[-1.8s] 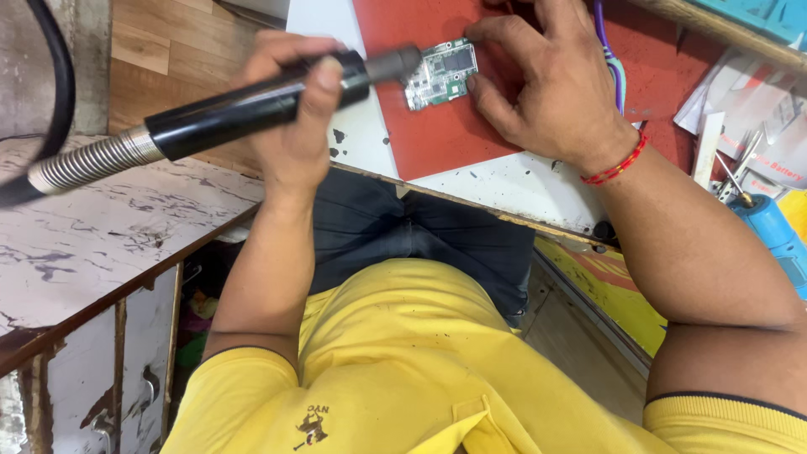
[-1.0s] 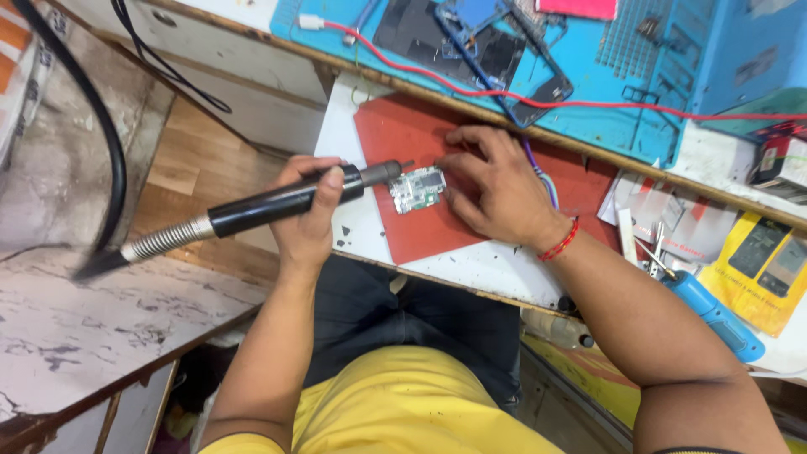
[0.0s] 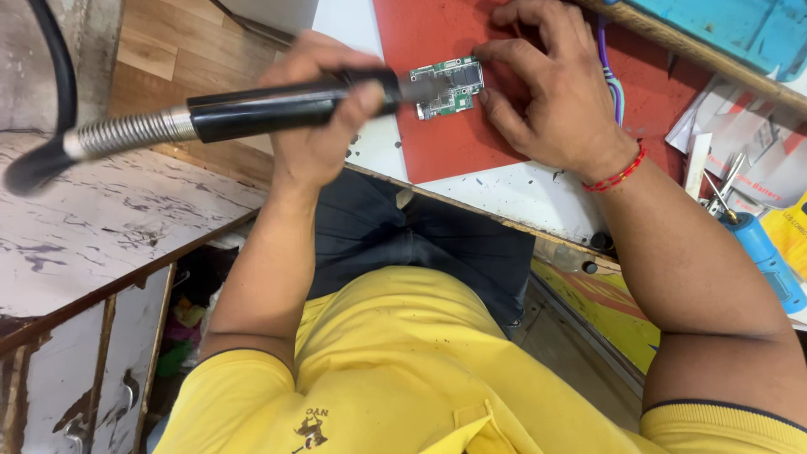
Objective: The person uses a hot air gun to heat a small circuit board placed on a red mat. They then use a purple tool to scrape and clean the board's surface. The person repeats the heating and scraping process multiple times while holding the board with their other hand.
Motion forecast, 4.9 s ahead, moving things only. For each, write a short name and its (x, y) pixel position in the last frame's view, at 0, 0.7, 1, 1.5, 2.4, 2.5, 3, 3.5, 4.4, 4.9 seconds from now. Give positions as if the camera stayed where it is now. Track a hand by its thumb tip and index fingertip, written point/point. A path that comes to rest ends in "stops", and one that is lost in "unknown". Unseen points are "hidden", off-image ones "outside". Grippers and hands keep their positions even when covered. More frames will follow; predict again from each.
black hot air gun: (284, 107) (296, 128) (299, 115) (285, 104) (278, 111) (296, 128) (288, 120) (284, 116) (305, 123) (304, 128)
left hand: (380, 89)/(367, 69) (391, 112)/(380, 82) (396, 108)/(383, 81) (386, 86)/(368, 54) (386, 96)/(372, 66) (392, 114)/(382, 81) (388, 103)/(372, 70) (382, 105)/(373, 73) (397, 108)/(384, 75) (403, 113)/(387, 72)
right hand: (494, 95)/(489, 58) (494, 98)/(489, 58) (496, 98)/(488, 59) (495, 91)/(491, 55) (479, 109)/(485, 52) (482, 107)/(485, 50) (490, 102)/(481, 62) stops

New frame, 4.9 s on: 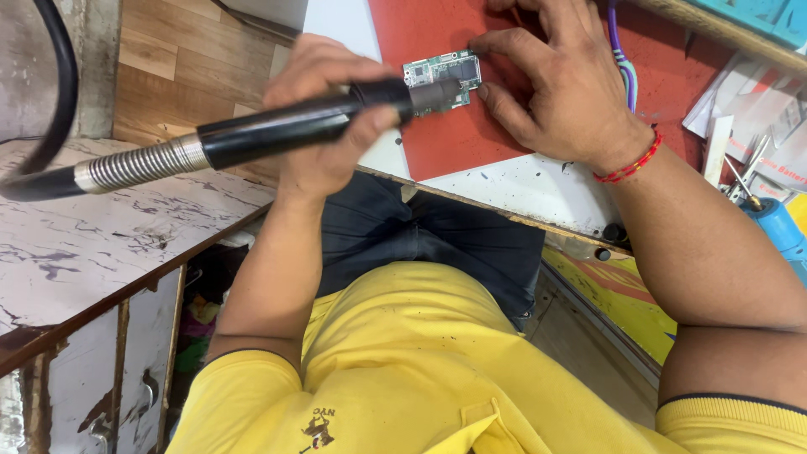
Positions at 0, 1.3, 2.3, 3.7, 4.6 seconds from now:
black hot air gun: (293, 127) (269, 113) (271, 106) (287, 113) (267, 106)
left hand: (395, 109)/(378, 66) (371, 88)/(355, 51) (378, 85)/(360, 52) (392, 92)/(366, 57) (367, 83)/(349, 49)

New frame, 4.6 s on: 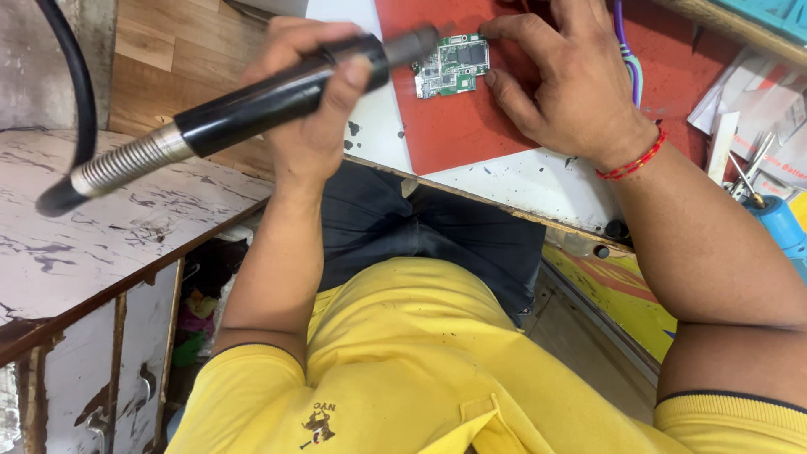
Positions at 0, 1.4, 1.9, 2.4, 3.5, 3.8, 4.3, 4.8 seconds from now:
black hot air gun: (271, 102) outside hidden hidden hidden hidden hidden hidden
small green circuit board: (450, 66) (452, 60) (452, 60) (452, 60) (441, 64) (447, 64) (437, 50) (446, 48)
purple toothbrush: (627, 52) hidden hidden hidden (479, 62) (446, 91) hidden hidden
left hand: (374, 81)/(355, 45) outside unknown
right hand: (499, 76)/(498, 36) (487, 101)/(531, 25) (477, 110)/(492, 39) (562, 18)/(585, 8) (491, 145)/(459, 84) (499, 137)/(465, 73) (501, 94)/(480, 58) (507, 99)/(484, 53)

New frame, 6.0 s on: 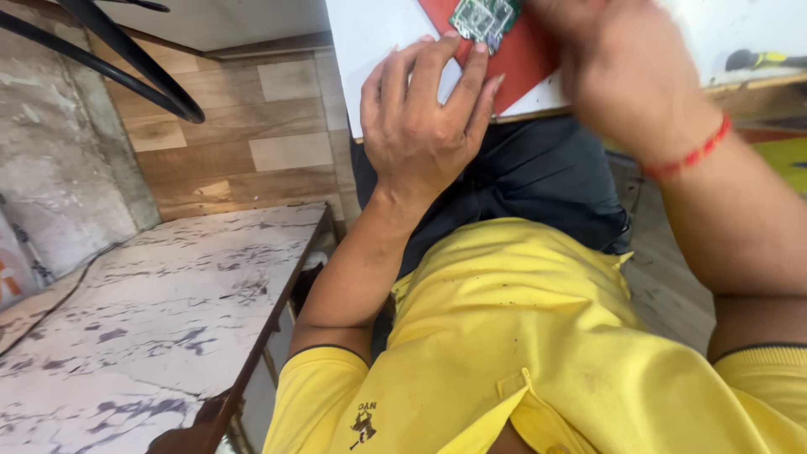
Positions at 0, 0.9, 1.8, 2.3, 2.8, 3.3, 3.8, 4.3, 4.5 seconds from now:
small green circuit board: (485, 18) (495, 27) (502, 8) (509, 4) (508, 10) (508, 17) (507, 15) outside (511, 9)
purple toothbrush: hidden (510, 53) (518, 35) (541, 21) (534, 4) outside outside (517, 14) outside
left hand: (496, 76)/(479, 49) (501, 71)/(463, 15) (505, 62)/(458, 34) (508, 57)/(466, 38) (508, 60)/(467, 29) (509, 60)/(470, 37) (510, 54)/(472, 30) stops
right hand: (554, 49)/(519, 18) (574, 75)/(517, 35) (587, 52)/(529, 8) (603, 53)/outside (596, 30)/outside (593, 38)/outside (590, 27)/outside (590, 30)/outside (599, 22)/outside

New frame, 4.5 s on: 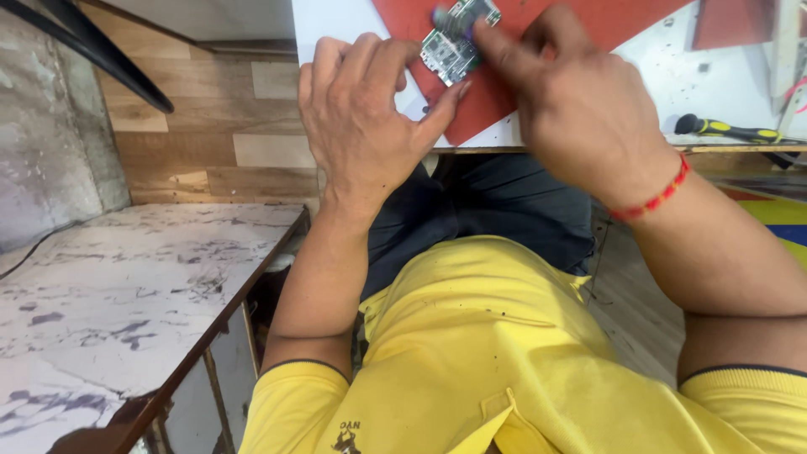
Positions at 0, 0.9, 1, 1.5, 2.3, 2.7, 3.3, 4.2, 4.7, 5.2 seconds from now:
purple toothbrush: (472, 30) (453, 47) (473, 6) (482, 17) (482, 20) (482, 21) (450, 27) (469, 24) (474, 19) (478, 16)
left hand: (456, 83)/(419, 62) (459, 79)/(416, 52) (459, 80)/(413, 59) (456, 83)/(409, 35) (459, 82)/(400, 50) (453, 88)/(410, 46) (446, 98)/(401, 46) (453, 83)/(405, 56) (456, 83)/(412, 52) (456, 80)/(413, 51)
right hand: (537, 64)/(491, 15) (522, 73)/(474, 17) (527, 64)/(483, 7) (528, 73)/(478, 25) (529, 82)/(481, 44) (533, 91)/(473, 40) (502, 106)/(455, 54) (525, 60)/(469, 30) (532, 64)/(477, 29) (530, 66)/(480, 31)

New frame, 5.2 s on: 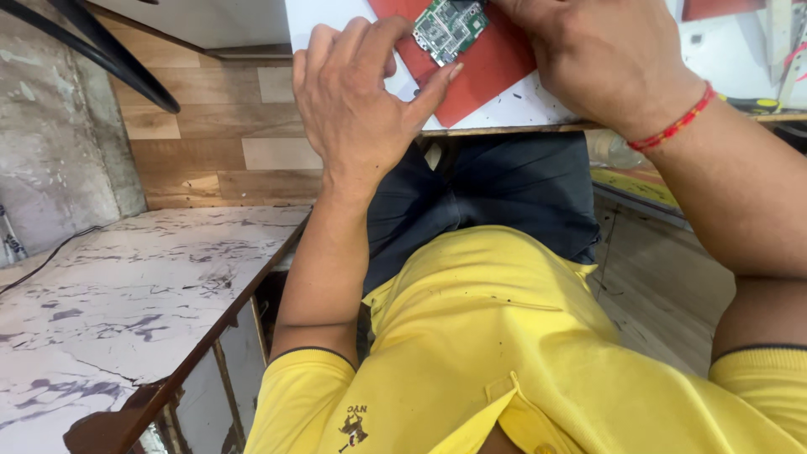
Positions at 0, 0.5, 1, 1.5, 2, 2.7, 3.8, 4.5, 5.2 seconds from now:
small green circuit board: (450, 28) (449, 20) (450, 18) (445, 18) (446, 21) hidden (393, 41) (435, 45) (431, 37)
purple toothbrush: outside outside outside (473, 14) outside hidden (675, 137) (456, 16) (464, 13)
left hand: (454, 63)/(411, 34) (453, 62)/(408, 32) (450, 64)/(408, 31) (447, 63)/(403, 33) (449, 67)/(407, 34) (598, 158)/(554, 106) (499, 260)/(488, 203) (427, 98)/(390, 32) (424, 84)/(378, 41)
right hand: (528, 47)/(477, 11) (547, 48)/(491, 2) (537, 56)/outside (534, 50)/outside (527, 58)/(480, 8) (546, 42)/outside (528, 86)/(525, 4) (506, 99)/(459, 22) (514, 93)/(459, 16)

